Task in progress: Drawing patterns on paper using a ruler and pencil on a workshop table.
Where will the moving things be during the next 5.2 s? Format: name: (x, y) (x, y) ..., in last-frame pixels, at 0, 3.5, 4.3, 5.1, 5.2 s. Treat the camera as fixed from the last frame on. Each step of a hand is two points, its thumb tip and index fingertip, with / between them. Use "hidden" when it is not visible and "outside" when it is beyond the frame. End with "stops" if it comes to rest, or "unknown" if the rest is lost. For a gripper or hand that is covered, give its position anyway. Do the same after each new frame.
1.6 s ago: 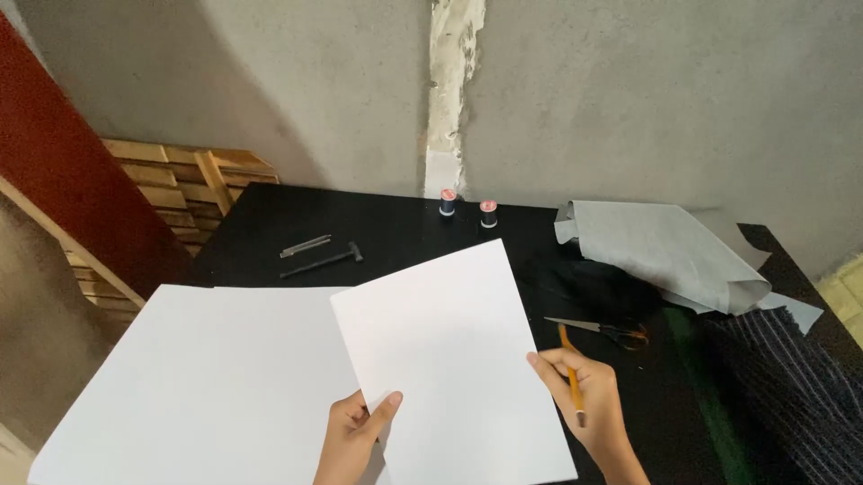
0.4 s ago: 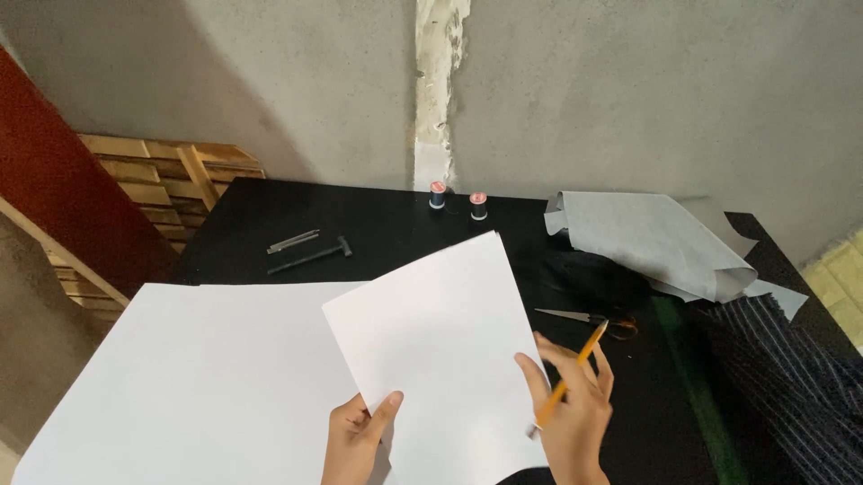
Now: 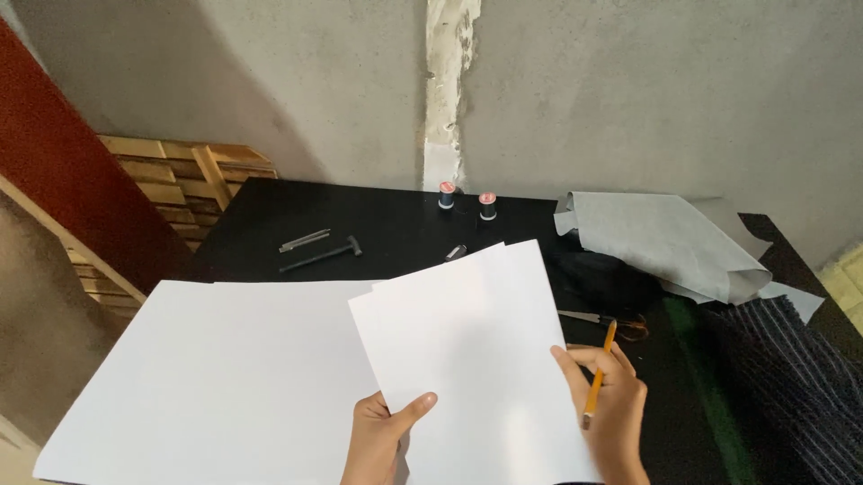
small white paper sheets: (469, 366) hidden (547, 389) (568, 431) (562, 422)
yellow pencil: (599, 375) (596, 354) (662, 424) (646, 369) (684, 367)
right hand: (557, 356)/(562, 366) (575, 345)/(570, 316) (634, 396)/(620, 406) (619, 365)/(608, 358) (652, 352)/(639, 332)

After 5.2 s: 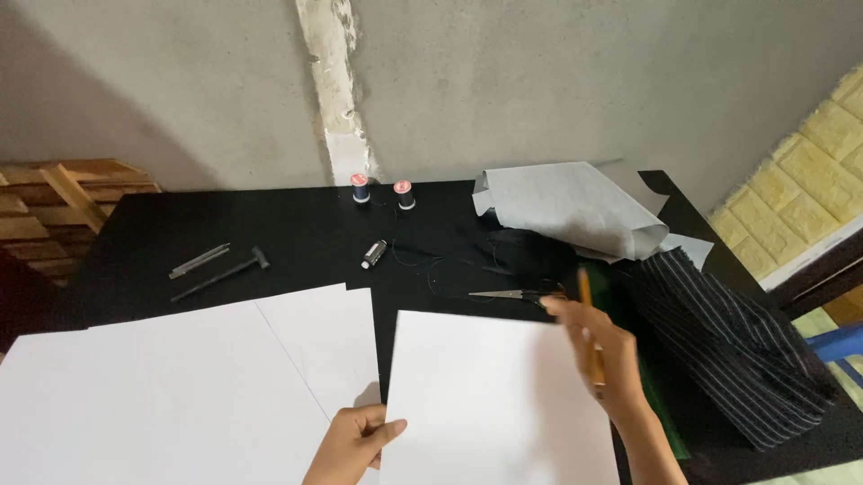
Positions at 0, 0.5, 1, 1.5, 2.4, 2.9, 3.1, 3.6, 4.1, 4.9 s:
small white paper sheets: (492, 404) (492, 385) stops
yellow pencil: (592, 333) (701, 389) (601, 330) (622, 324) (640, 360) (644, 357) (647, 356) (646, 357) (647, 379) (738, 433)
green transparent ruler: (634, 360) (634, 360) (634, 360) (634, 360) hidden hidden hidden hidden (610, 338) (639, 362)
left hand: (405, 422)/(369, 443) (372, 414)/(363, 420) (438, 470)/(423, 419) (432, 464)/(417, 427) (415, 438)/(402, 418) (414, 445)/(407, 418) (422, 460)/(413, 429) (420, 453)/(411, 431) (423, 465)/(418, 430) (426, 461)/(416, 424)
right hand: (563, 323)/(551, 305) (697, 347)/(668, 314) (590, 315)/(566, 301) (600, 290)/(576, 332) (615, 320)/(580, 316) (620, 317)/(581, 315) (623, 315)/(584, 314) (621, 317)/(582, 315) (614, 357)/(633, 334) (686, 443)/(710, 404)

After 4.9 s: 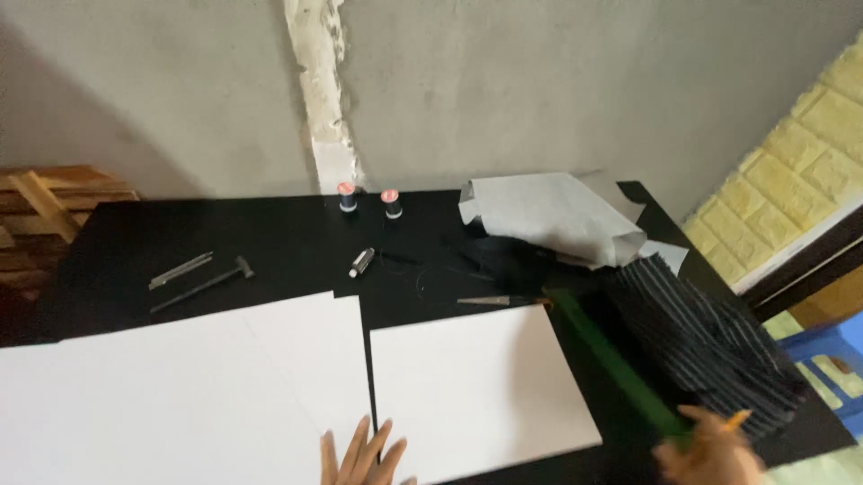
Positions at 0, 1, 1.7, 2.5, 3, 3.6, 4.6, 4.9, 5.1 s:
small white paper sheets: (476, 388) (476, 388) (494, 388) (502, 382) (495, 375) stops
yellow pencil: (715, 438) outside (507, 471) (519, 473) (518, 475) (517, 474) (523, 459) (556, 399) (507, 352)
green transparent ruler: (620, 370) (389, 436) (395, 440) (403, 428) (404, 430) (399, 431) (391, 420) stops
left hand: (414, 477)/(403, 439) outside/(373, 465) (388, 477)/(380, 441) (395, 469)/(389, 440) (424, 471)/(405, 414) (426, 475)/(399, 413) (418, 476)/(395, 409) stops
right hand: (667, 449)/(688, 410) outside/(441, 446) (471, 472)/(483, 415) (487, 468)/(487, 426) (487, 468)/(486, 428) (486, 465)/(484, 424) (500, 448)/(493, 409) (550, 370)/(509, 367) (463, 334)/(464, 356)

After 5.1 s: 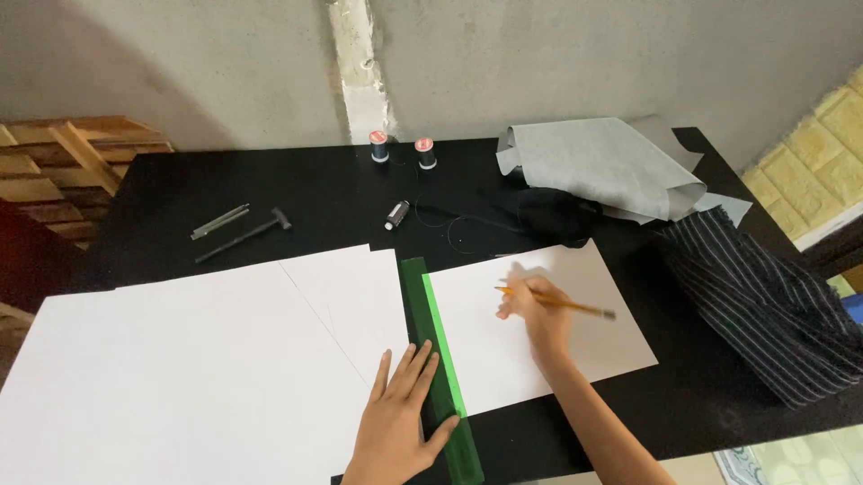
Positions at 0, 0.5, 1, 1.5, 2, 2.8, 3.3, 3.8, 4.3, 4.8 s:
small white paper sheets: (534, 323) (534, 323) (534, 323) (534, 323) (534, 323) (534, 323) (534, 323) (528, 324) (544, 321) (783, 288)
yellow pencil: (554, 302) (504, 281) (533, 283) (513, 288) (493, 253) (542, 267) (560, 282) (679, 344) (672, 307) (671, 305)
left hand: (462, 417)/(438, 355) (460, 415)/(438, 354) (457, 415)/(436, 352) (455, 416)/(433, 352) (455, 416)/(433, 353) (454, 416)/(435, 352) (453, 417)/(434, 352) (489, 324)/(463, 279) (494, 293)/(474, 258) (682, 459)/(686, 408)
right hand: (508, 283)/(508, 306) (460, 268)/(464, 277) (501, 257)/(499, 282) (475, 270)/(477, 295) (461, 241)/(484, 272) (502, 265)/(494, 288) (565, 247)/(519, 234) (658, 306)/(649, 308) (647, 308)/(648, 294) (839, 323)/(843, 309)

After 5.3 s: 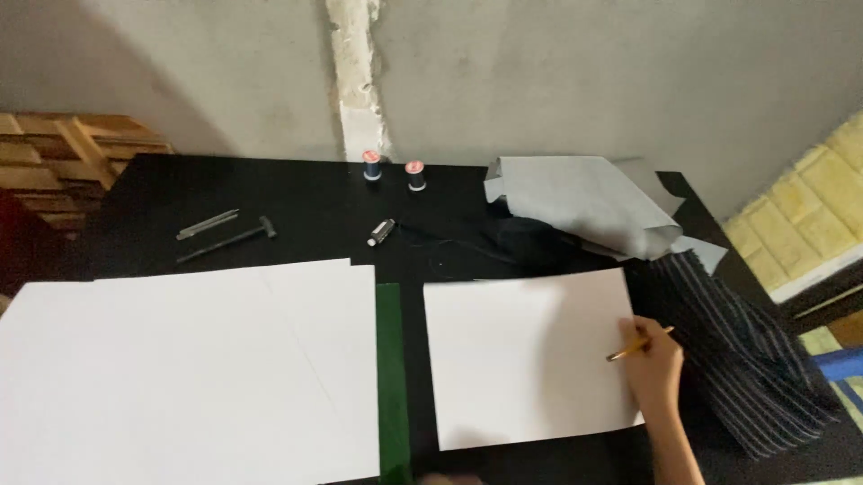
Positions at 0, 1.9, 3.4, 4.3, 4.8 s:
small white paper sheets: (534, 356) (511, 361) stops
yellow pencil: (639, 344) (492, 358) (498, 357) (453, 395) (458, 390)
right hand: (629, 327)/(626, 324) (454, 344)/(456, 360) (463, 338)/(466, 360) (414, 395)/(444, 410) (419, 392)/(447, 407)

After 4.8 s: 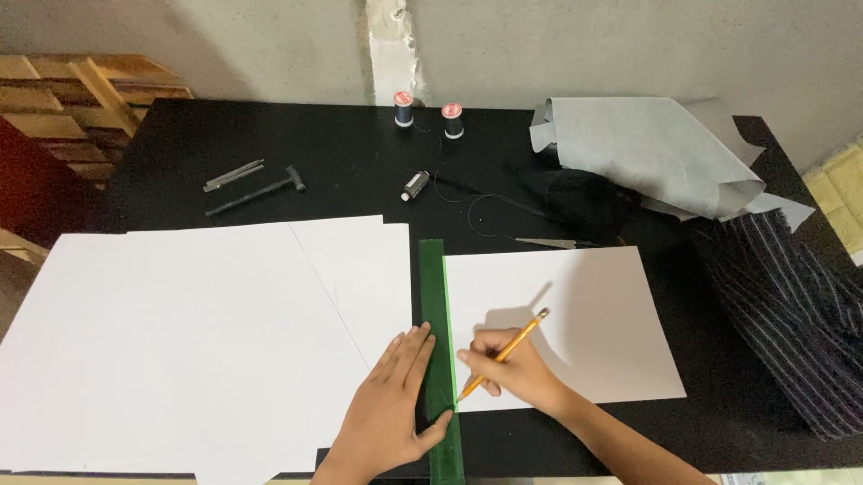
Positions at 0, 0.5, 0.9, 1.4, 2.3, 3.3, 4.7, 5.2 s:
yellow pencil: (502, 356) (520, 341) (510, 370) (499, 379) (497, 373) (497, 376) (485, 321) (480, 284)
right hand: (460, 355)/(489, 372) (486, 344)/(482, 351) (464, 362)/(494, 388) (457, 369)/(493, 387) (456, 363)/(492, 383) (456, 367)/(494, 384) (448, 315)/(478, 341) (447, 277)/(475, 301)

